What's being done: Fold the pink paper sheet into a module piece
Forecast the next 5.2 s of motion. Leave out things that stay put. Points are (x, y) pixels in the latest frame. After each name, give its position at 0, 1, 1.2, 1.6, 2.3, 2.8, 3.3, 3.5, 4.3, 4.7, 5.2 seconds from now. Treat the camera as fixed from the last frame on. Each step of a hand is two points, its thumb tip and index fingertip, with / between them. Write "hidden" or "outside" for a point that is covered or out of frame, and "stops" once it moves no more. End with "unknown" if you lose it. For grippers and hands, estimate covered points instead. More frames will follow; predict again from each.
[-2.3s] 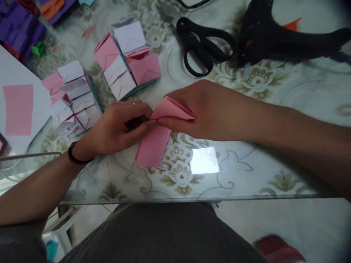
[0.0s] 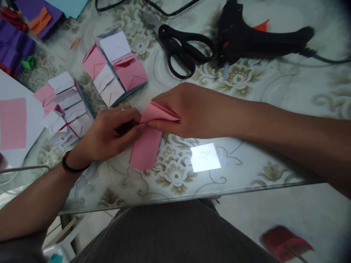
right hand: (149, 124)/(161, 123) (150, 121)/(165, 121) (149, 119)/(164, 118) (150, 121)/(161, 121) (148, 122)/(155, 121) (150, 122)/(159, 122) (150, 122)/(163, 123) (152, 121)/(165, 120) (152, 119)/(166, 118) (152, 120)/(168, 119) (151, 121)/(171, 117)

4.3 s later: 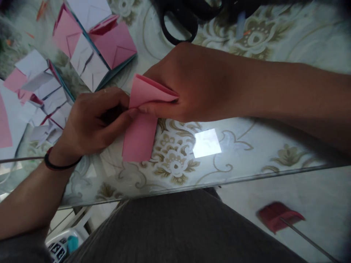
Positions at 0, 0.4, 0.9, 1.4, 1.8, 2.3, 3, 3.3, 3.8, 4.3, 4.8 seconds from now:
folded pink paper sheet: (143, 121) (143, 120) (143, 119) (144, 119) (144, 119) (144, 120) (143, 121) (143, 121) (143, 120) (144, 120) (138, 129)
left hand: (136, 114)/(135, 115) (138, 114)/(133, 117) (138, 113)/(134, 115) (137, 113)/(133, 115) (138, 113)/(134, 115) (138, 114)/(134, 116) (139, 114)/(136, 117) (138, 113)/(136, 116) (138, 113)/(135, 116) (138, 113)/(134, 118) (130, 111)/(125, 121)
right hand: (143, 103)/(160, 101) (143, 104)/(163, 102) (142, 106)/(166, 99) (142, 105)/(165, 98) (140, 104)/(165, 98) (139, 105)/(162, 101) (140, 106)/(161, 102) (141, 106)/(163, 101) (143, 105)/(166, 99) (141, 105)/(165, 101) (138, 110)/(153, 110)

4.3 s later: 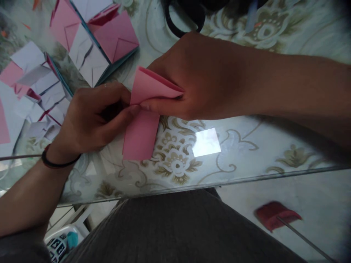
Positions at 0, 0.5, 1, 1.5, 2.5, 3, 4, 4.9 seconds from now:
folded pink paper sheet: (145, 117) (139, 126) (138, 127) (137, 127) (130, 123) (115, 89) (111, 75) (142, 113)
left hand: (139, 109)/(134, 115) (131, 107)/(125, 117) (130, 106)/(127, 117) (130, 106)/(128, 117) (123, 98)/(125, 111) (99, 78)/(110, 95) (108, 88)/(98, 54) (113, 87)/(125, 95)
right hand: (142, 101)/(167, 97) (139, 106)/(155, 107) (137, 105)/(156, 105) (137, 106)/(155, 105) (117, 93)/(156, 101) (114, 92)/(150, 100) (89, 68)/(150, 90) (122, 97)/(150, 104)

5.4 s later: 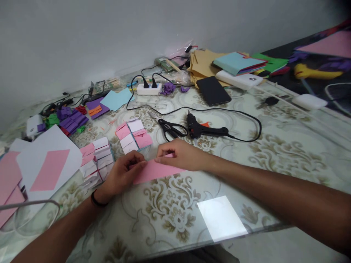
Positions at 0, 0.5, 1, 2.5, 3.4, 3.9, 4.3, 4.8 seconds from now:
folded pink paper sheet: (156, 170) (148, 148) (148, 149) (166, 168) (168, 170) (164, 176) (164, 185) (161, 195)
left hand: (146, 162)/(142, 166) (135, 149)/(134, 155) (138, 151)/(136, 155) (154, 170)/(156, 171) (143, 164)/(145, 160) (141, 160)/(142, 165) (138, 153)/(141, 173) (142, 170)/(148, 168)
right hand: (154, 163)/(161, 164) (163, 130)/(162, 136) (152, 151)/(159, 155) (151, 158)/(169, 162) (150, 164)/(164, 164) (154, 157)/(146, 145) (160, 166)/(153, 170) (160, 176)/(151, 177)

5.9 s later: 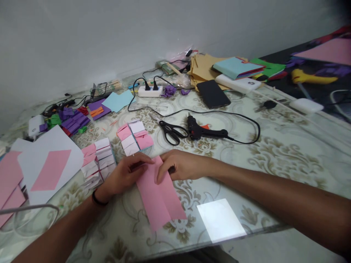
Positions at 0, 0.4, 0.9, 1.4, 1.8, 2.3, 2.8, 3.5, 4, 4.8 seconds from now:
right hand: (165, 177)/(156, 184) (160, 184)/(155, 183) (167, 181)/(157, 186) (154, 178)/(161, 180) (154, 175)/(164, 178) (154, 174)/(165, 177) stops

